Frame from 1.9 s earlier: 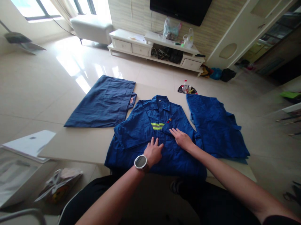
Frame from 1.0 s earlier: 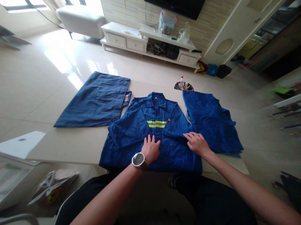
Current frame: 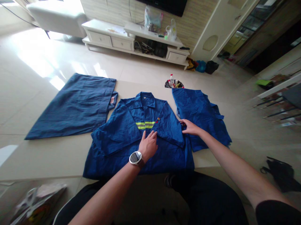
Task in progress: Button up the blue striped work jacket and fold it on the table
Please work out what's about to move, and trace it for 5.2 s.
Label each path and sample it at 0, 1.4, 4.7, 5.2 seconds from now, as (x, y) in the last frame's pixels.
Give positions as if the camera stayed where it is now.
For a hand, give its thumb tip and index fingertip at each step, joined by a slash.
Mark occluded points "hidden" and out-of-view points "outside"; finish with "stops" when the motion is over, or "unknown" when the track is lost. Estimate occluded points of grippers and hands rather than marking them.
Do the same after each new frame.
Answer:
blue work jacket with yellow reflective stripes: (142, 134) (142, 135) (146, 153) (149, 129)
right hand: (183, 131)/(178, 122) (190, 126)/(185, 122) (231, 182)/(230, 177) (191, 110)/(187, 108)

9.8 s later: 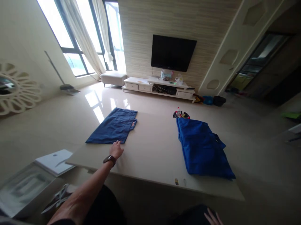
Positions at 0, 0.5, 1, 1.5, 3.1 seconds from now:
grey-blue work shirt: (114, 126) (126, 137) (136, 153) (138, 158) (147, 127)
left hand: (123, 149)/(123, 141) (138, 151)/(141, 144) (142, 156)/(141, 155) (119, 144)/(115, 141) (106, 132)/(107, 133)

